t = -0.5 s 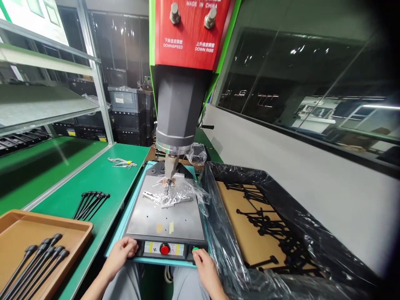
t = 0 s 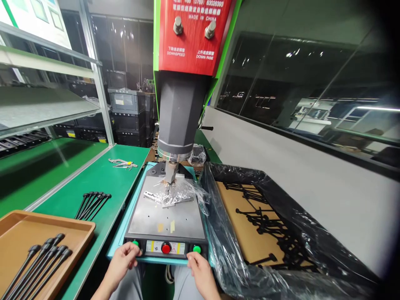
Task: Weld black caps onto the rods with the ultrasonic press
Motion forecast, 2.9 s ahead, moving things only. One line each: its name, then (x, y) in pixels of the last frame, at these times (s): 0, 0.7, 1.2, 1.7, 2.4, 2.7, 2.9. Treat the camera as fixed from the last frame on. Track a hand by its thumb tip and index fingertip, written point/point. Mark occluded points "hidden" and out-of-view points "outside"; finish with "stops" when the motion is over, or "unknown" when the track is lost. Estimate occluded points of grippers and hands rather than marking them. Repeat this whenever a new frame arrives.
black plastic rod: (168, 190) (168, 190) (168, 190) (171, 187) (170, 227) (163, 227) (161, 225)
left hand: (142, 245)/(140, 254) (154, 210)/(151, 208) (161, 191)/(158, 194) (160, 182)/(158, 184) (154, 208)/(152, 204) (163, 235)/(162, 232) (160, 233)/(158, 235)
right hand: (190, 254)/(186, 259) (180, 230)/(177, 230) (177, 201)/(174, 196) (170, 182)/(168, 178) (172, 211)/(172, 209) (157, 232)/(161, 222) (157, 229)/(161, 216)

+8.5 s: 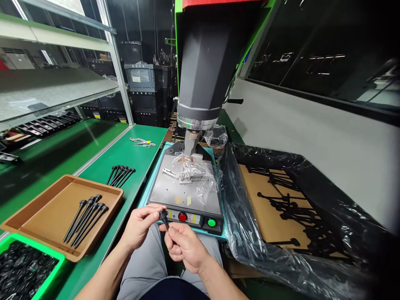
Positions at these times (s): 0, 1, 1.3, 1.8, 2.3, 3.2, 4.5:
clear plastic film: (194, 172) (194, 172) (194, 172) (190, 167) (189, 160) (190, 165) (198, 170)
black plastic rod: (167, 225) (184, 217) (198, 201) hidden hidden hidden (188, 165)
small black cap: (163, 213) (180, 206) (196, 184) hidden hidden hidden (188, 158)
left hand: (158, 215)/(161, 215) (178, 210)/(180, 206) (173, 180)/(171, 179) (176, 163)/(173, 164) (176, 156)/(173, 156) (178, 158)/(173, 160) (167, 174)/(165, 175)
right hand: (169, 227)/(162, 233) (182, 208)/(176, 212) (193, 185)/(193, 184) (192, 165)/(192, 160) (186, 158)/(186, 156) (186, 159)/(189, 157) (211, 200)/(208, 199)

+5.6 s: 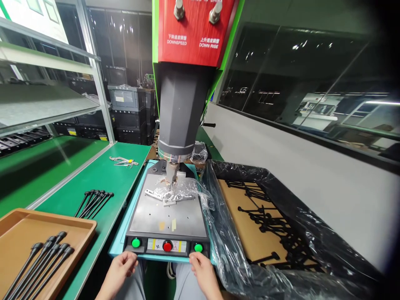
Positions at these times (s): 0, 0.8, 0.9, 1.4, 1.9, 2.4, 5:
black plastic rod: (171, 188) (171, 188) (171, 188) (171, 188) (171, 187) (169, 220) hidden
left hand: (138, 252)/(136, 265) (153, 197)/(150, 196) (155, 191)/(151, 190) (160, 187)/(157, 189) (158, 175)/(157, 176) (155, 195)/(152, 193) outside
right hand: (190, 254)/(189, 259) (177, 218)/(176, 218) (175, 213)/(174, 213) (176, 194)/(178, 185) (171, 180)/(171, 178) (174, 210)/(172, 205) unknown

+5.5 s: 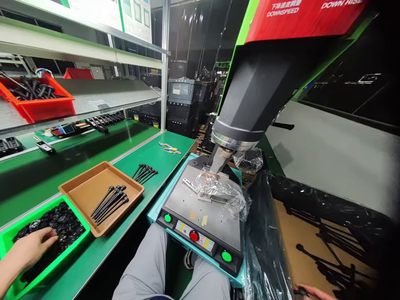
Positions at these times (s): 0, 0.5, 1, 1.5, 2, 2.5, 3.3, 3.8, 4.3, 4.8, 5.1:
clear plastic film: (222, 191) (222, 191) (222, 191) (222, 191) (222, 191) (222, 191) (218, 182) (217, 181) (217, 187) stops
black plastic rod: hidden hidden (192, 228) (194, 230) (197, 230) (220, 230) hidden hidden (212, 179) stops
small black cap: hidden (142, 204) (191, 222) (192, 224) (194, 226) (219, 212) hidden hidden (213, 174) stops
left hand: (61, 233)/(56, 243) (141, 207)/(140, 205) (187, 226)/(188, 221) (188, 225)/(189, 223) (192, 227)/(192, 226) (196, 197)/(193, 192) (204, 173)/(200, 172) (203, 172)/(199, 171) (201, 175)/(197, 175) (198, 179)/(193, 178) (195, 181)/(191, 181)

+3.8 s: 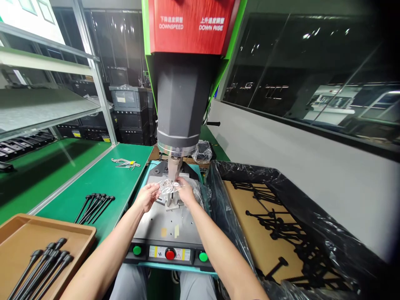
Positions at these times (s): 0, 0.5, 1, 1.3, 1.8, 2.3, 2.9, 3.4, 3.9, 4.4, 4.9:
clear plastic film: (176, 189) (178, 195) (180, 197) (180, 197) (181, 192) (186, 188) stops
left hand: (161, 185)/(157, 185) (161, 189)/(157, 189) (159, 194)/(154, 194) (156, 197)/(152, 197) (162, 201)/(158, 198) (161, 200)/(158, 201) (161, 205)/(158, 205) (137, 252)/(134, 260) (138, 252)/(133, 265) (148, 240)/(146, 247) (161, 197)/(157, 191)
right hand: (173, 182)/(172, 180) (176, 187)/(176, 183) (185, 226)/(183, 227) (197, 244)/(195, 245) (205, 180)/(201, 181) (199, 187)/(200, 187) (199, 206)/(199, 209) (200, 254)/(198, 259) (196, 261)/(195, 268) (190, 267)/(189, 273) (183, 230)/(182, 228)

